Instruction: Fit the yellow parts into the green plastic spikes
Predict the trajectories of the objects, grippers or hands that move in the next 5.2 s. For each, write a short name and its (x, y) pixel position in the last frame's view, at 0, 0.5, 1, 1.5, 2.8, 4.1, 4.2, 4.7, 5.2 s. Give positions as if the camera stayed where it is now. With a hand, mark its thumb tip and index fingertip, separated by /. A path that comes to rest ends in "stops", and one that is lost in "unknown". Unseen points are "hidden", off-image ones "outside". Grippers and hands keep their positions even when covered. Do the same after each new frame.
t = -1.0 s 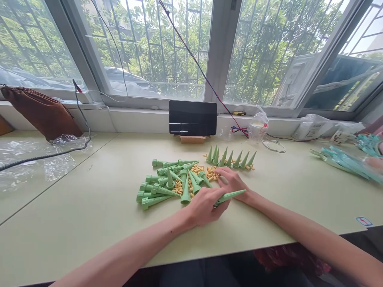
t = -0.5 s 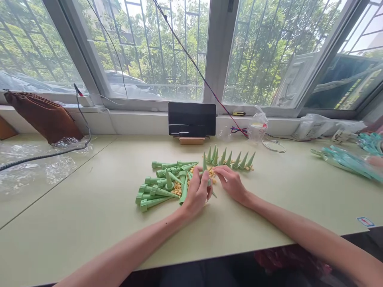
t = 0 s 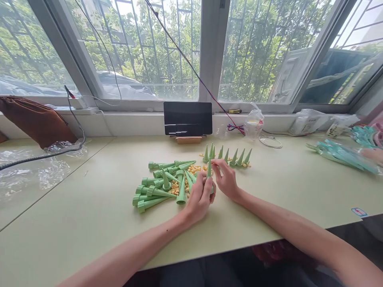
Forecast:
green plastic spike: (209, 171) (213, 173) (214, 174) (210, 167) (193, 152) (201, 162) stops
left hand: (211, 178)/(211, 185) (214, 181)/(213, 186) (218, 180)/(212, 187) (214, 174)/(215, 175) (200, 159)/(197, 160) (208, 174)/(207, 171) stops
right hand: (214, 166)/(210, 164) (217, 164)/(211, 162) (218, 163)/(212, 162) (218, 161)/(213, 160) (213, 165)/(209, 166) (210, 169)/(206, 168) (210, 169)/(206, 169) stops

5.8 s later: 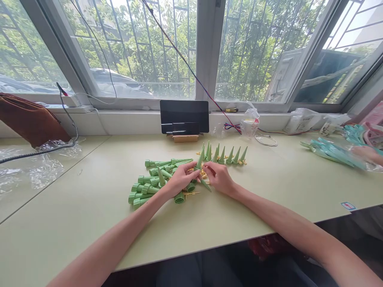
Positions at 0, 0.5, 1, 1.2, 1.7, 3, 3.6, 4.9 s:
left hand: (204, 171)/(207, 167) (203, 171)/(206, 163) (203, 171)/(205, 165) (204, 171)/(205, 166) (203, 168)/(203, 165) (205, 173)/(205, 165) (208, 183)/(208, 170) (208, 180)/(210, 168)
right hand: (205, 168)/(203, 172) (204, 169)/(201, 171) (205, 168)/(203, 173) (205, 167)/(204, 172) (203, 168)/(202, 168) (205, 167)/(212, 176) (203, 171)/(210, 180) (203, 172)/(209, 182)

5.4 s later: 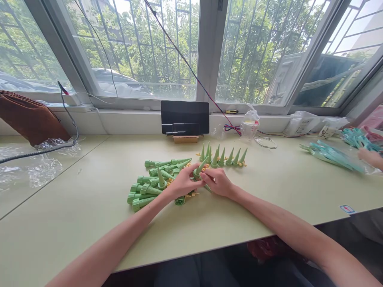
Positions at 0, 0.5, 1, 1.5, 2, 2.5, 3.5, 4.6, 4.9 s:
left hand: (205, 182)/(210, 170) (205, 182)/(206, 175) (206, 181)/(205, 177) (207, 177)/(202, 170) (208, 177)/(206, 170) (209, 177)/(210, 172) (208, 174)/(210, 171) (208, 176)/(209, 171) (207, 175)/(207, 169)
right hand: (202, 174)/(210, 183) (203, 174)/(210, 183) (203, 174)/(209, 182) (204, 170)/(205, 175) (204, 166)/(207, 162) stops

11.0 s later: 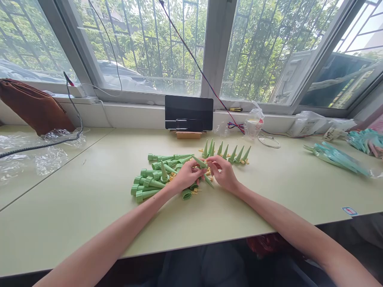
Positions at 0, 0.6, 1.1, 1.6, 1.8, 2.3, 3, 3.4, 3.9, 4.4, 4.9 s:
left hand: (209, 171)/(210, 164) (209, 169)/(210, 162) (209, 170)/(210, 163) (209, 170)/(211, 164) (209, 171)/(211, 165) (207, 167)/(208, 169) (207, 165)/(202, 174) (207, 165)/(203, 174) (210, 167)/(205, 168) (208, 167)/(207, 164) (207, 166)/(209, 162)
right hand: (209, 163)/(206, 164) (208, 162)/(208, 165) (208, 163)/(209, 167) (208, 163)/(211, 169) (209, 163)/(213, 170) (210, 162)/(215, 171) (209, 163)/(211, 169) (209, 163)/(210, 168) (210, 161)/(212, 166) (210, 161)/(212, 166) (208, 162)/(211, 169)

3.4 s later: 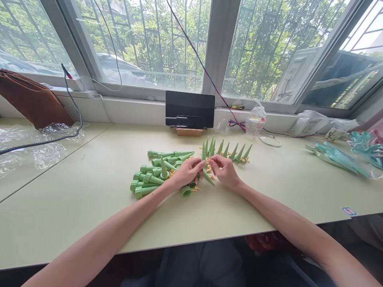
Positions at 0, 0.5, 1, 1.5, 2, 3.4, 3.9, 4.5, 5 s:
green plastic spike: (203, 155) (205, 155) (206, 156) (206, 155) (206, 155) (217, 173) (214, 172) (215, 171) (207, 163)
small yellow plastic valve: (208, 159) (209, 159) (210, 159) (208, 159) (208, 159) (213, 172) (211, 170) (211, 168) (211, 165)
left hand: (207, 162)/(203, 172) (210, 165)/(205, 165) (208, 164)/(207, 162) (208, 163)/(209, 160) (206, 164)/(207, 157) (204, 181)/(208, 170) (200, 176)/(207, 165) (206, 178)/(213, 166) (211, 171)/(212, 169)
right hand: (209, 161)/(210, 166) (211, 158)/(212, 164) (210, 158)/(213, 163) (209, 160)/(211, 166) (208, 161)/(211, 168) (211, 176)/(205, 179) (210, 173)/(202, 174) (215, 174)/(214, 181) (211, 165)/(215, 175)

